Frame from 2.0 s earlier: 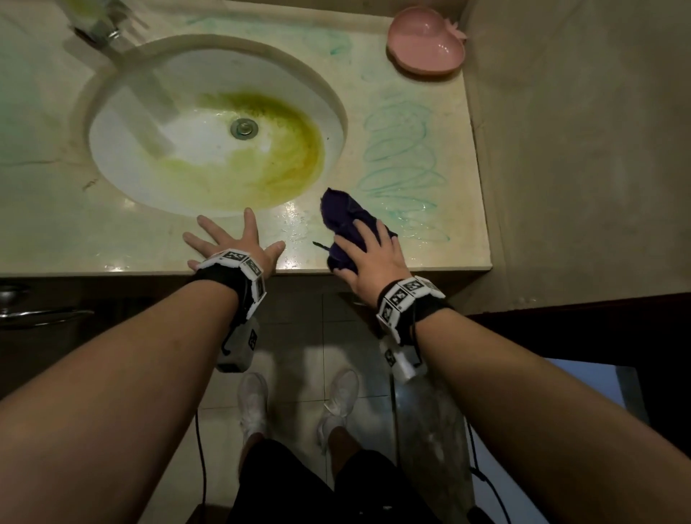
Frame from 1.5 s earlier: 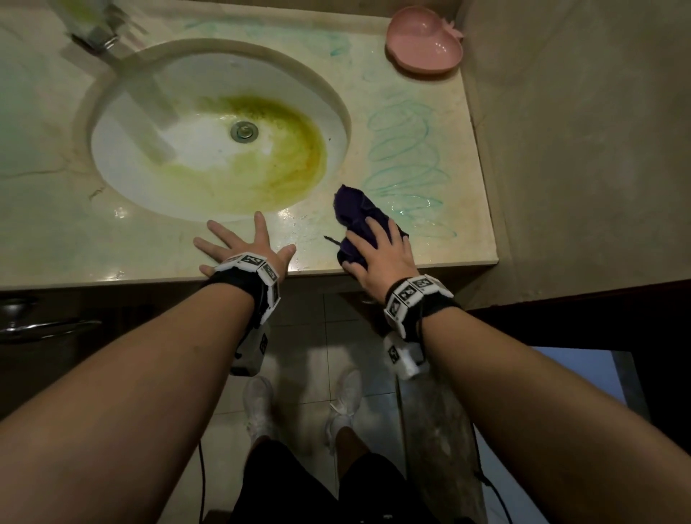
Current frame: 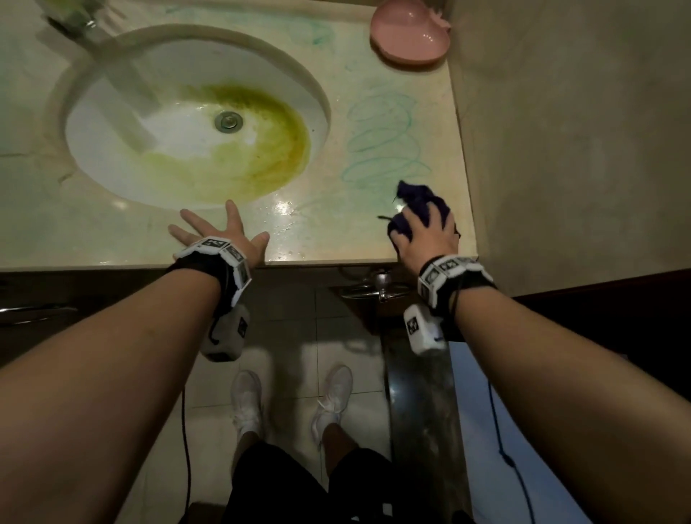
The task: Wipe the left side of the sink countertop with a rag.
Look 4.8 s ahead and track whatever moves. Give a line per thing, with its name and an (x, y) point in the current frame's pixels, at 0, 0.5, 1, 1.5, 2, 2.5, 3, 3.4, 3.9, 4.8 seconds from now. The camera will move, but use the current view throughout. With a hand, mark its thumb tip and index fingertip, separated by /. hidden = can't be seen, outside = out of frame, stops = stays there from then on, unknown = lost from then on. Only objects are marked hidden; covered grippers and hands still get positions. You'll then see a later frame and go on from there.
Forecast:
dark purple rag: (420, 213) (401, 206) (385, 199) (393, 189) (394, 193) (369, 200) (360, 201) (345, 177) (346, 170) (409, 133)
left hand: (270, 232)/(230, 202) (284, 231)/(241, 198) (291, 230)/(251, 193) (293, 228)/(253, 193) (292, 228)/(253, 193) (290, 230)/(253, 191) (291, 233)/(273, 191) (294, 235)/(277, 187) (296, 231)/(275, 185) (342, 213)/(314, 163)
right hand: (394, 233)/(405, 208) (376, 225)/(385, 198) (361, 216)/(368, 189) (371, 208)/(378, 180) (367, 211)/(379, 185) (346, 223)/(356, 194) (339, 229)/(349, 199) (323, 205)/(334, 176) (325, 201)/(333, 172) (379, 152)/(395, 134)

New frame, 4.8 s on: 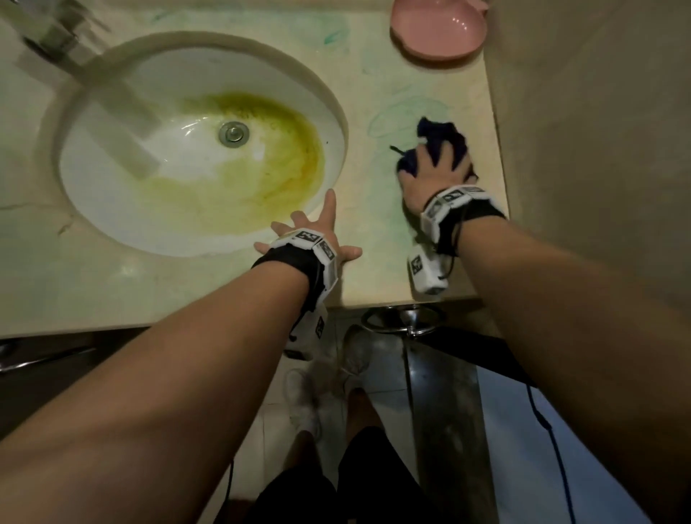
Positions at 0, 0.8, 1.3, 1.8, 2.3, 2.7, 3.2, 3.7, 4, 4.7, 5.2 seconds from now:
dark purple rag: (436, 149) (415, 175) (422, 172) (432, 150) (418, 122) (400, 95) (393, 95) (395, 94) (448, 126) (431, 118) (413, 177)
left hand: (363, 249)/(329, 191) (363, 248)/(330, 192) (360, 247)/(333, 195) (367, 254)/(359, 170) (366, 256)/(364, 167) (370, 254)/(359, 165) (370, 254)/(356, 166) (368, 253)/(352, 169) (367, 254)/(350, 169) (368, 253)/(352, 169) (323, 205)/(326, 152)
right hand: (402, 173)/(420, 148) (394, 208)/(399, 176) (399, 208)/(406, 175) (407, 190)/(414, 158) (394, 162)/(400, 133) (374, 138)/(380, 110) (366, 135)/(372, 108) (367, 135)/(372, 110) (420, 153)/(428, 129) (400, 142)/(414, 118) (383, 215)/(398, 191)

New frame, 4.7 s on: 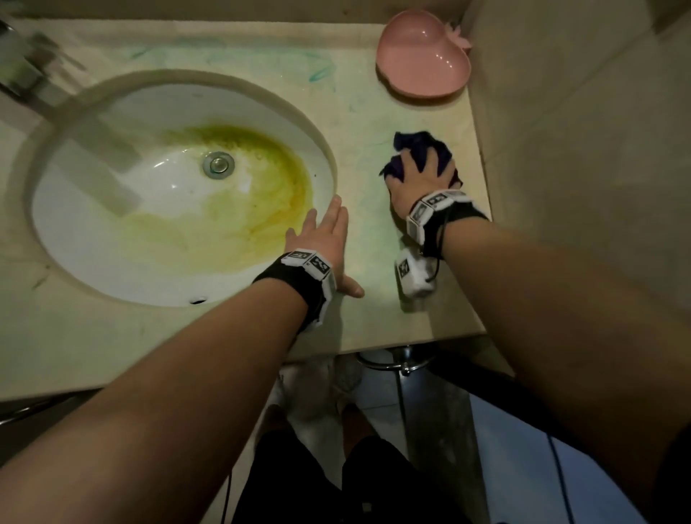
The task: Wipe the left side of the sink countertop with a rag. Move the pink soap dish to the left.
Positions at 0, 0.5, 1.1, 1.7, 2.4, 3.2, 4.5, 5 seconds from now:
dark purple rag: (420, 159) (404, 221) (401, 215) (401, 215) (401, 215) (401, 215) (401, 215) (409, 227)
pink apple-shaped soap dish: (423, 56) (423, 56) (423, 56) (425, 56) outside outside outside outside
left hand: (361, 294)/(343, 208) (315, 250)/(316, 194) (357, 91)/(354, 49) (399, 67)/(394, 38) outside outside (12, 25)/outside (318, 208)/(325, 165)
right hand: (389, 179)/(403, 154) (375, 256)/(389, 228) (437, 111)/(454, 97) (435, 88)/(466, 70) outside outside (90, 46)/(121, 15) (376, 244)/(416, 223)

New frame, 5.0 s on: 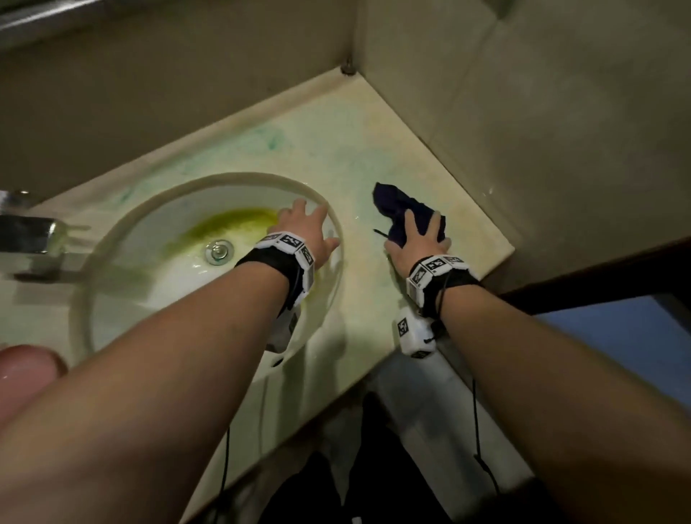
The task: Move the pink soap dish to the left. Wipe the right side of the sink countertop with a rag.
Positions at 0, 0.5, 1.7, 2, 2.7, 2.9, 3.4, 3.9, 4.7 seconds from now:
dark purple rag: (408, 215) (370, 159) (349, 119) (309, 120) (313, 129) (313, 130) (307, 122) (313, 117) (316, 114)
left hand: (337, 236)/(322, 203) (317, 185)/(291, 165) (314, 180)/(277, 157) stops
right hand: (389, 241)/(408, 211) (343, 182)/(356, 160) (335, 146)/(340, 124) (300, 150)/(299, 127) (306, 160)/(302, 135) (303, 160)/(302, 137) (296, 147)/(295, 128) (302, 143)/(301, 122) (299, 136)/(303, 119)

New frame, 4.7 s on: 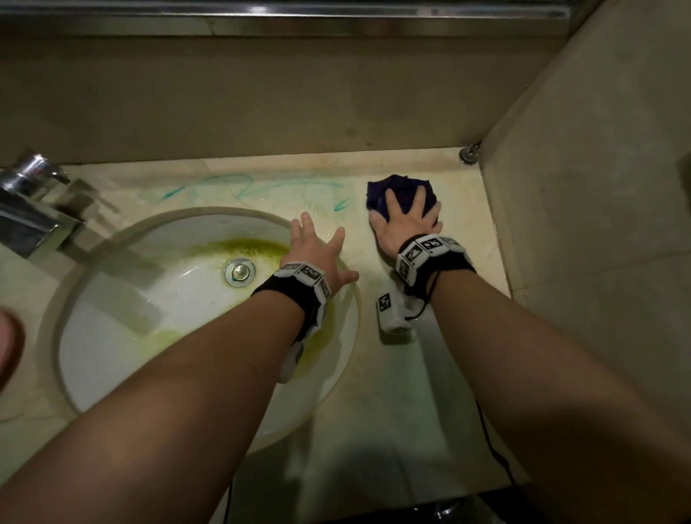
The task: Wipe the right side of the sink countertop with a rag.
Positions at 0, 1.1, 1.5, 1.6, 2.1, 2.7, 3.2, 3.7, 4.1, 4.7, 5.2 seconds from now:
dark purple rag: (401, 201) (390, 200) (391, 203) (390, 205) (387, 196) (342, 191) (335, 194) (320, 192) (341, 216) (323, 192) (305, 179)
left hand: (358, 271)/(340, 223) (420, 235)/(415, 211) (416, 237)/(419, 209) (417, 236)/(418, 209) (419, 222)/(418, 194) (381, 215)/(376, 183) (368, 220)/(368, 192) (352, 218)/(353, 189) (369, 247)/(375, 217) (355, 216)/(357, 187) (336, 197)/(337, 171)
right hand: (372, 212)/(388, 192) (401, 267)/(434, 227) (401, 269)/(433, 227) (401, 269)/(433, 227) (400, 269)/(432, 228) (386, 262)/(435, 224) stops

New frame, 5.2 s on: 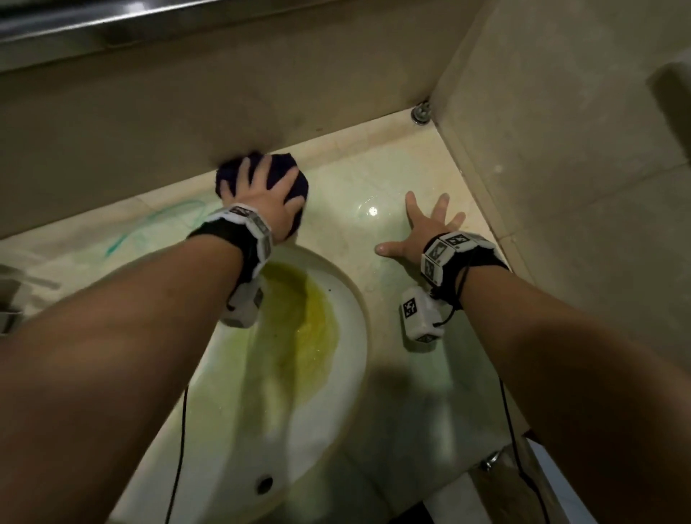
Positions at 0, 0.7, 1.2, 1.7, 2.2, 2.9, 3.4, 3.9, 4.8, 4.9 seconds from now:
dark purple rag: (262, 186) (274, 197) (259, 205) (230, 201) (223, 200) (246, 200) (249, 196) (231, 213) (232, 199) (231, 198)
left hand: (302, 197)/(294, 168) (319, 212)/(305, 178) (301, 213)/(286, 179) (276, 204)/(260, 174) (268, 205)/(255, 175) (279, 225)/(264, 171) (302, 210)/(300, 176) (279, 216)/(275, 186) (274, 204)/(272, 175) (273, 201)/(271, 171)
right hand: (376, 251)/(408, 193) (376, 249)/(410, 192) (322, 248)/(349, 188) (312, 235)/(346, 178) (312, 237)/(346, 177) (313, 235)/(348, 176) (313, 237)/(348, 176) (315, 237)/(348, 176) (292, 227)/(316, 176) (280, 224)/(298, 172)

